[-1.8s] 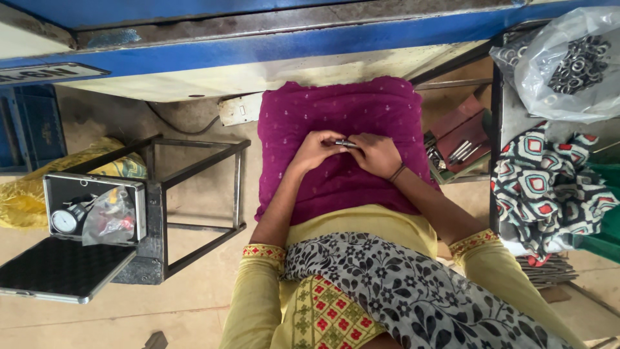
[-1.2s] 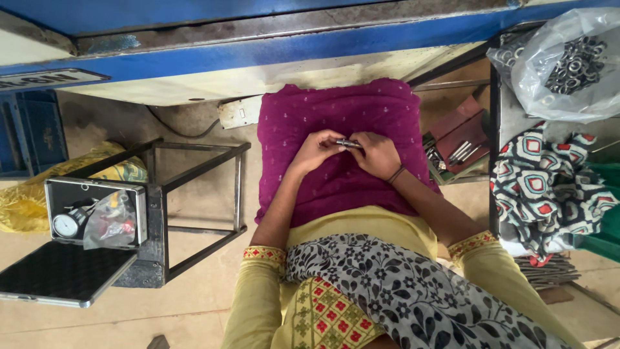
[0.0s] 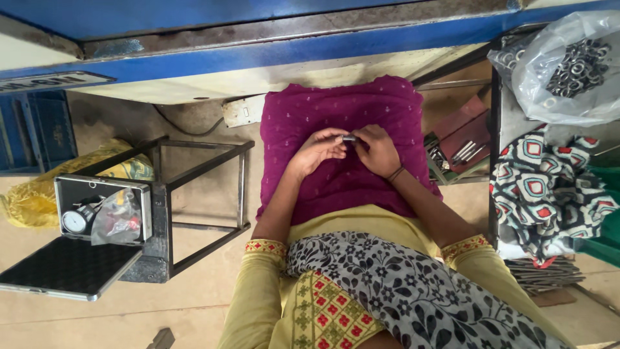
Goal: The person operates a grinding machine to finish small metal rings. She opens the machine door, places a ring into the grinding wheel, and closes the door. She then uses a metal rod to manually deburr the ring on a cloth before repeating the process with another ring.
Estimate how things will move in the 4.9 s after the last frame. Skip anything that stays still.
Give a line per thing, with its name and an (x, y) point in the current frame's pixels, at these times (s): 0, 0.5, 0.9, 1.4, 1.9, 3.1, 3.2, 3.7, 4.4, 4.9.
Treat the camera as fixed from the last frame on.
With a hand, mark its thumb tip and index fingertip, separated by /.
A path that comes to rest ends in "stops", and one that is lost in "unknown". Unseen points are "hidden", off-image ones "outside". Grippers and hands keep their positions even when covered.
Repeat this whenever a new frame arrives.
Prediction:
short steel rod: (352, 139) (348, 139) (349, 142) (392, 143) (447, 165) outside outside (464, 138) (409, 130) (359, 130)
small metal ring: (344, 139) (344, 139) (345, 141) (380, 141) (426, 161) hidden hidden hidden hidden hidden
left hand: (339, 137)/(347, 134) (340, 144)/(342, 133) (336, 135)/(345, 134) (377, 140)/(382, 136) (424, 158)/(428, 157) (498, 188)/(504, 186) (500, 178)/(505, 180) (473, 129)/(484, 121) (430, 121)/(435, 114) (369, 107)/(380, 114)
right hand: (357, 143)/(354, 134) (358, 141)/(351, 132) (356, 145)/(352, 137) (397, 146)/(397, 140) (451, 172)/(456, 166) outside outside (470, 157)/(486, 135) (560, 107)/(565, 92) (553, 90)/(553, 89)

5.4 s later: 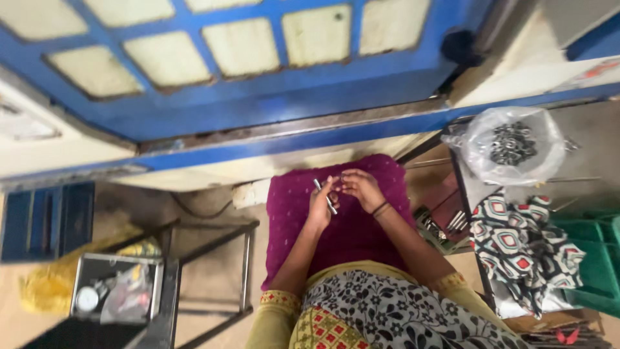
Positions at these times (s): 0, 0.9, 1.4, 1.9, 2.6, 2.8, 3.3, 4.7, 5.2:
short steel rod: (325, 197) (316, 204) stops
left hand: (329, 180)/(337, 181) (324, 188)/(328, 191) (328, 192)/(328, 189) (325, 192)/(325, 188) (326, 193)/(326, 189) (326, 195)/(325, 188) (327, 194)/(325, 188) (328, 193)/(329, 192) (329, 193)/(329, 192)
right hand: (348, 179)/(345, 174) (333, 190)/(332, 187) (331, 196)/(329, 187) (335, 191)/(331, 184) stops

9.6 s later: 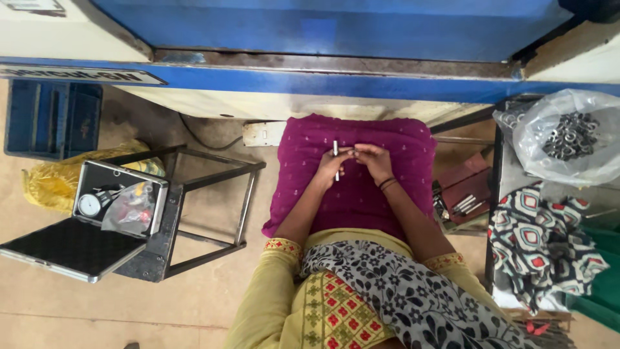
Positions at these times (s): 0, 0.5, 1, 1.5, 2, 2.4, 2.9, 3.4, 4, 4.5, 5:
short steel rod: (336, 161) (336, 161) (336, 161) (336, 160) (329, 158) (333, 160) (335, 160) (334, 161) (456, 78) outside (602, 73)
small metal ring: (354, 152) (351, 152) (351, 153) (351, 152) (338, 145) (347, 149) (353, 151) (351, 152) (463, 150) (500, 165) (519, 152)
blue sliding machine door: (325, 27) (325, 27) (325, 27) (325, 27) (325, 27) (325, 27) (325, 27) (325, 27) (325, 27) outside outside
left hand: (350, 152)/(352, 149) (349, 152)/(350, 152) (349, 152)/(350, 153) (348, 151)/(350, 151) (336, 146)/(340, 145) (347, 149)/(347, 150) (351, 151)/(352, 149) (349, 151)/(349, 153) (479, 41)/(497, 20) outside outside
right hand: (357, 152)/(355, 145) (355, 154)/(354, 148) (353, 155)/(355, 146) (366, 149)/(361, 144) (368, 148)/(364, 144) (356, 153)/(358, 143) (356, 154)/(357, 141) (355, 154)/(354, 144) (472, 157)/(473, 147) (508, 175)/(511, 166) (530, 157)/(533, 148)

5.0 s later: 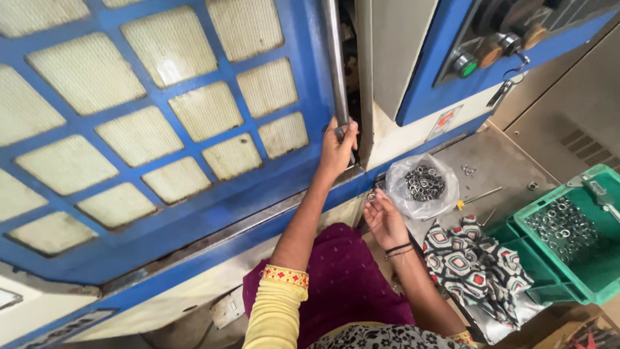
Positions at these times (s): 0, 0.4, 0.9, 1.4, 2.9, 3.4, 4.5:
short steel rod: (346, 145) (345, 150) (340, 149) (335, 151) (335, 153) (338, 154) (265, 232)
small metal ring: (372, 197) (374, 171) (381, 170) (359, 169) (370, 168) (368, 169) (296, 211)
blue sliding machine door: (160, 116) (157, 109) (159, 92) (141, 97) (197, 76) (181, 82) (112, 157)
left hand: (355, 122)/(356, 126) (353, 127)/(355, 131) (350, 128)/(351, 132) (341, 134)/(342, 149) (345, 134)/(349, 147) (346, 135)/(351, 149) (276, 218)/(284, 222)
right hand: (379, 196)/(377, 190) (384, 178)/(382, 168) (394, 181)/(390, 168) (376, 175)/(368, 165) (396, 176)/(380, 164) (394, 176)/(377, 165) (307, 211)/(299, 206)

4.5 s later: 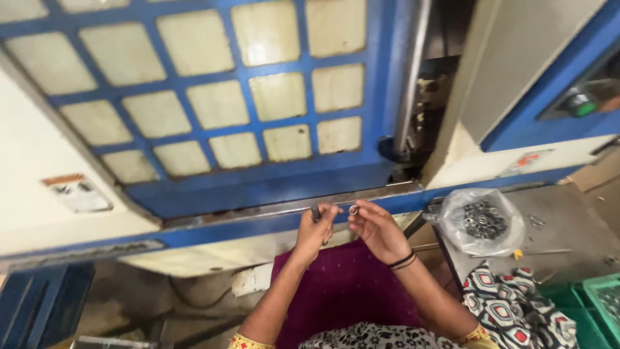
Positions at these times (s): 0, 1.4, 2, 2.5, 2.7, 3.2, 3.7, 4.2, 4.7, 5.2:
short steel rod: (319, 219) (316, 251) (380, 206) (415, 145) (415, 148) (418, 149) (423, 150) (422, 151) (396, 150) (251, 174)
small metal ring: (354, 209) (350, 222) (426, 189) (458, 176) (459, 171) (466, 169) (461, 158) (457, 148) (454, 144) (352, 156)
blue sliding machine door: (223, 97) (223, 97) (223, 97) (275, 91) (279, 87) (283, 88) (275, 88) (273, 92) (249, 97) (159, 133)
left hand: (333, 210)/(339, 216) (329, 237)/(326, 254) (385, 180)/(406, 184) (423, 114)/(431, 139) (421, 119)/(422, 142) (420, 120)/(428, 144) (424, 119)/(441, 137) (425, 120)/(439, 137) (396, 121)/(409, 139) (244, 152)/(262, 152)
right hand: (365, 213)/(358, 206) (369, 224)/(358, 214) (464, 209)/(441, 186) (501, 196)/(472, 169) (500, 197)/(474, 170) (508, 196)/(481, 167) (500, 181)/(474, 154) (496, 168)/(472, 143) (493, 161)/(468, 139) (388, 162)/(364, 150)

